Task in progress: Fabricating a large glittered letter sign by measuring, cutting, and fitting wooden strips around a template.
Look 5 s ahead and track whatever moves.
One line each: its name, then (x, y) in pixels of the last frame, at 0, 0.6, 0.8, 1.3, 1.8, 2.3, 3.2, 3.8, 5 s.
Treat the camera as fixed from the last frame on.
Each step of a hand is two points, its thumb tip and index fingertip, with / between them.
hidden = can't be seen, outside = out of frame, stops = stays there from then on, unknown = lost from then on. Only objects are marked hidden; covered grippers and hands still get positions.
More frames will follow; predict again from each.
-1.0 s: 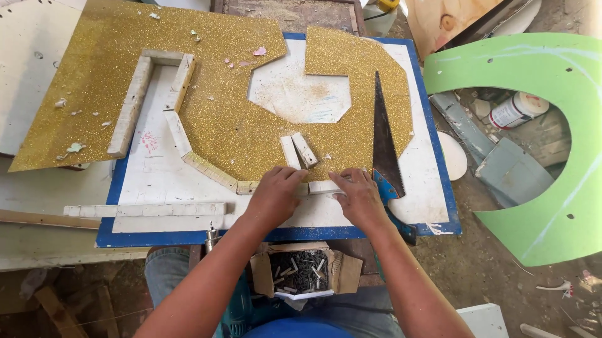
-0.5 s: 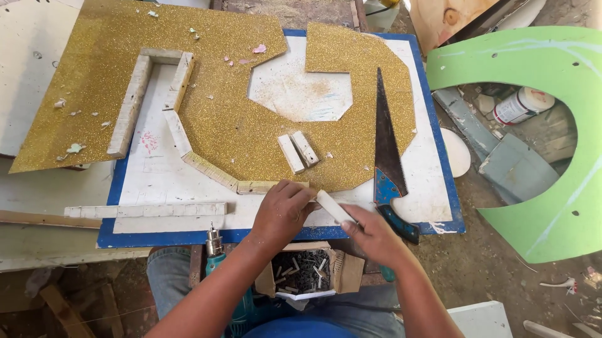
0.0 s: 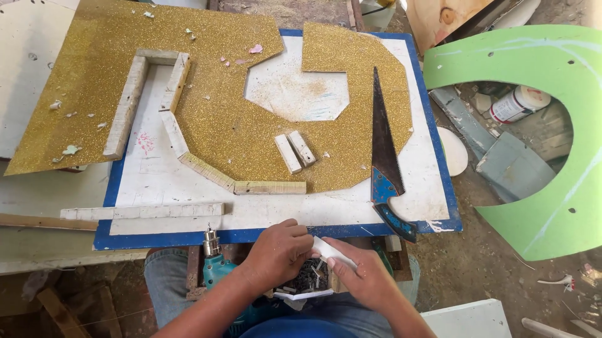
short white wooden strip: (334, 254) (337, 262) (334, 259) (335, 255) (333, 251) (333, 242) (323, 186) (329, 187) (329, 184)
left hand: (312, 248)/(300, 254) (319, 245)/(329, 231) (318, 241)/(323, 231) (309, 243)/(298, 251) (305, 240)/(301, 252) (321, 235)/(315, 204) (305, 194)/(306, 182) stops
right hand: (330, 261)/(323, 239) (339, 265)/(322, 247) (334, 257)/(322, 251) (334, 259)/(330, 247) (327, 265)/(334, 233) (338, 247)/(325, 223) (329, 193)/(326, 180) (347, 195)/(342, 168) (350, 188)/(346, 177)

